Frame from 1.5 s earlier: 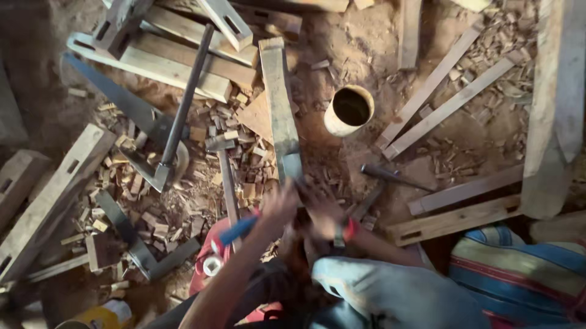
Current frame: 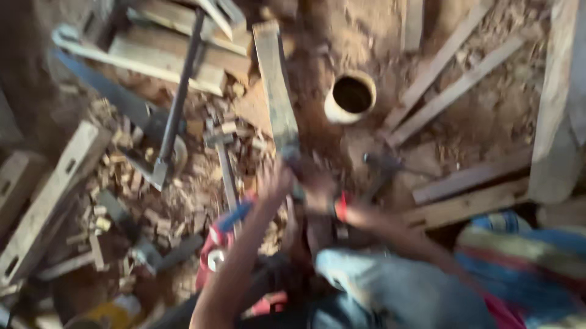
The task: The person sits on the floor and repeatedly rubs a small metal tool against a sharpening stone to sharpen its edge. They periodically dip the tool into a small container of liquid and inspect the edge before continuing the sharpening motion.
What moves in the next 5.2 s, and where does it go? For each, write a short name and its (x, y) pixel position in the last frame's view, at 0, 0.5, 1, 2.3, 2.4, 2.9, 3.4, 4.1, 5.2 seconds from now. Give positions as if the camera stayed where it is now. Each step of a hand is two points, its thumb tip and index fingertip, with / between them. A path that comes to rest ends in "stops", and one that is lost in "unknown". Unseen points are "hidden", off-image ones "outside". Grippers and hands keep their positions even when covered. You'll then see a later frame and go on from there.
chisel with blue and red handle: (247, 207) (244, 187) (242, 186) (243, 196) (252, 225) (254, 234) (259, 189) (306, 187) (313, 189)
left hand: (287, 183)/(286, 178) (286, 174)/(285, 168) (284, 171)/(281, 169) (285, 175)/(282, 169) (286, 184)/(286, 175) (292, 195)/(292, 182) (266, 150)/(275, 148) (301, 174)/(315, 171) (304, 187)/(316, 186)
right hand: (297, 208)/(291, 173) (296, 199)/(293, 162) (296, 203)/(290, 162) (295, 208)/(292, 166) (300, 206)/(294, 176) (302, 210)/(292, 182) (285, 152)/(290, 114) (321, 161)/(313, 162) (313, 188)/(311, 177)

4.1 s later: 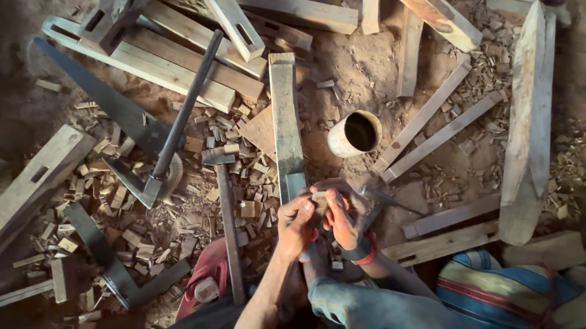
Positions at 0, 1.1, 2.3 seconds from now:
chisel with blue and red handle: (315, 218) (324, 221) (296, 236)
left hand: (310, 204)/(324, 201) (314, 217)/(324, 216) (330, 219)/(319, 202)
right hand: (332, 193)/(322, 193) (326, 219)/(325, 208) (342, 210)/(335, 190)

